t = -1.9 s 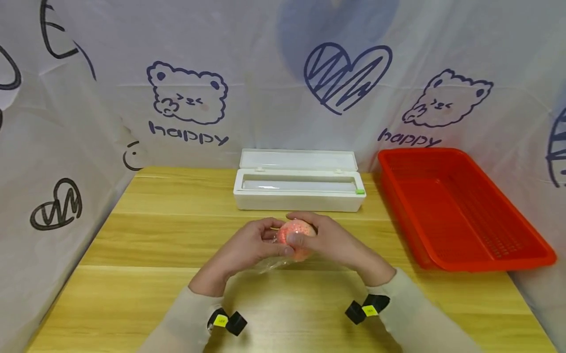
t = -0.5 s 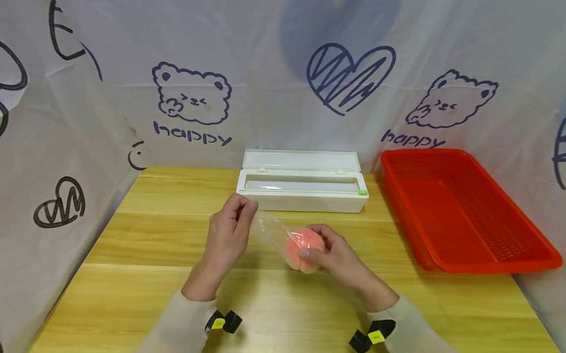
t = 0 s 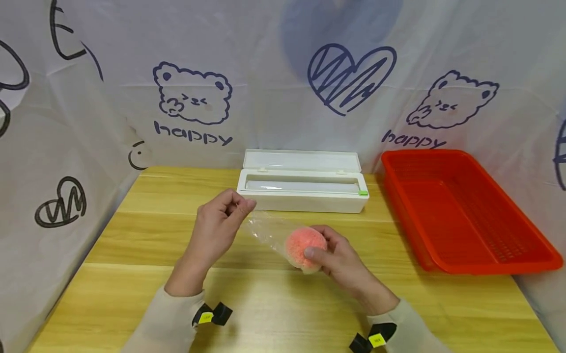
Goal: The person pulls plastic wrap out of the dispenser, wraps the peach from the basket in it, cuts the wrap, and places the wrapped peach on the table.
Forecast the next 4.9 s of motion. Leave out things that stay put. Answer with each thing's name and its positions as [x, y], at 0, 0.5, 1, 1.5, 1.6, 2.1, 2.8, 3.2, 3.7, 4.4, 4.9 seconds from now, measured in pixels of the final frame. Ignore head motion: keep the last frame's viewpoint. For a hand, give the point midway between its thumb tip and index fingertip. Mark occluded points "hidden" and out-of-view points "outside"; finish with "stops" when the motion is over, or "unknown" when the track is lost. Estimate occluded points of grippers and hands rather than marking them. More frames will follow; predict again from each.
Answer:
pink peach: [306, 249] [308, 248] [303, 253] [300, 254] [299, 253] [295, 252] [293, 249] [295, 249] [296, 244] [300, 240] [299, 240]
clear plastic wrap sheet: [279, 236] [283, 232] [283, 234] [284, 238] [284, 240] [289, 248] [290, 247] [294, 248] [295, 243] [300, 239] [299, 239]
left hand: [249, 204] [266, 209] [265, 202] [273, 205] [276, 209] [291, 223] [289, 223] [292, 219] [284, 211] [294, 215] [293, 214]
right hand: [300, 236] [300, 236] [297, 241] [295, 242] [296, 241] [298, 243] [304, 228] [293, 217] [300, 216] [295, 209] [297, 208]

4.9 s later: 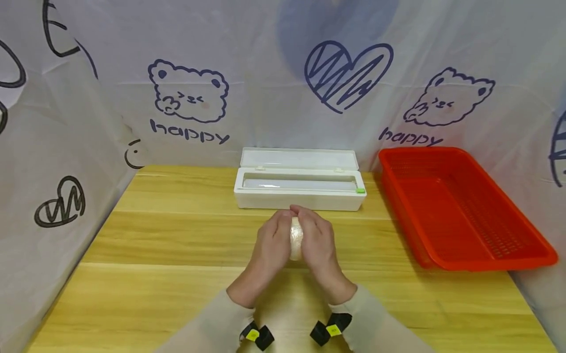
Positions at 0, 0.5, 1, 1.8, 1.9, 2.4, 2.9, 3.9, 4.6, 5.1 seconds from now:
pink peach: [296, 238] [295, 236] [299, 233] [294, 238] [296, 235] [296, 238] [292, 239] [303, 229] stops
clear plastic wrap sheet: [296, 237] [295, 235] [299, 232] [294, 237] [296, 234] [296, 236] [292, 238] [303, 227] stops
left hand: [290, 212] [287, 208] [289, 210] [286, 210] [286, 208] [292, 211] [288, 211] [292, 200] [294, 205] [292, 205]

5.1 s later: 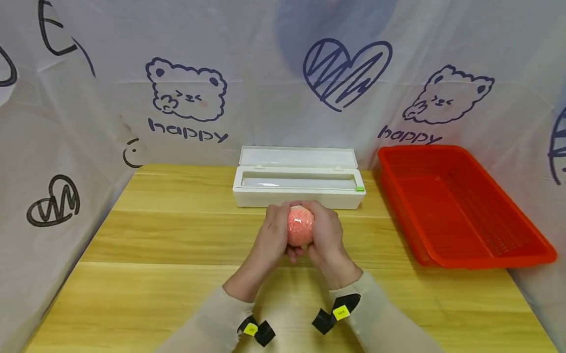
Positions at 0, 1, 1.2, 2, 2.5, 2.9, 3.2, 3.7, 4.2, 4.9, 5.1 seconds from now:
left hand: [291, 204] [290, 205] [291, 208] [297, 210] [297, 216] [294, 214] [289, 206] [292, 209] [293, 211] [288, 223] [288, 222]
right hand: [294, 200] [295, 201] [294, 204] [302, 191] [306, 192] [302, 196] [291, 202] [288, 203] [289, 203] [293, 210] [295, 207]

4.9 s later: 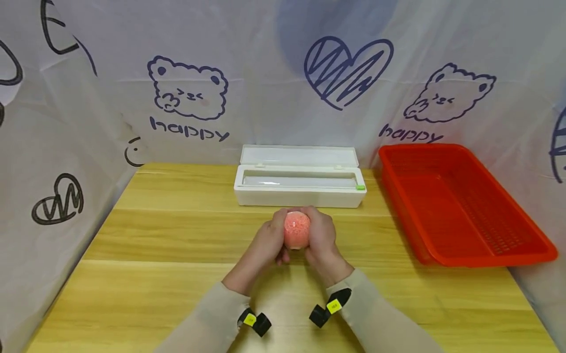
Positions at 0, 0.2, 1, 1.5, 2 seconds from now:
left hand: [288, 221] [289, 220] [294, 228] [278, 226] unknown
right hand: [294, 208] [295, 205] [295, 226] [301, 224] unknown

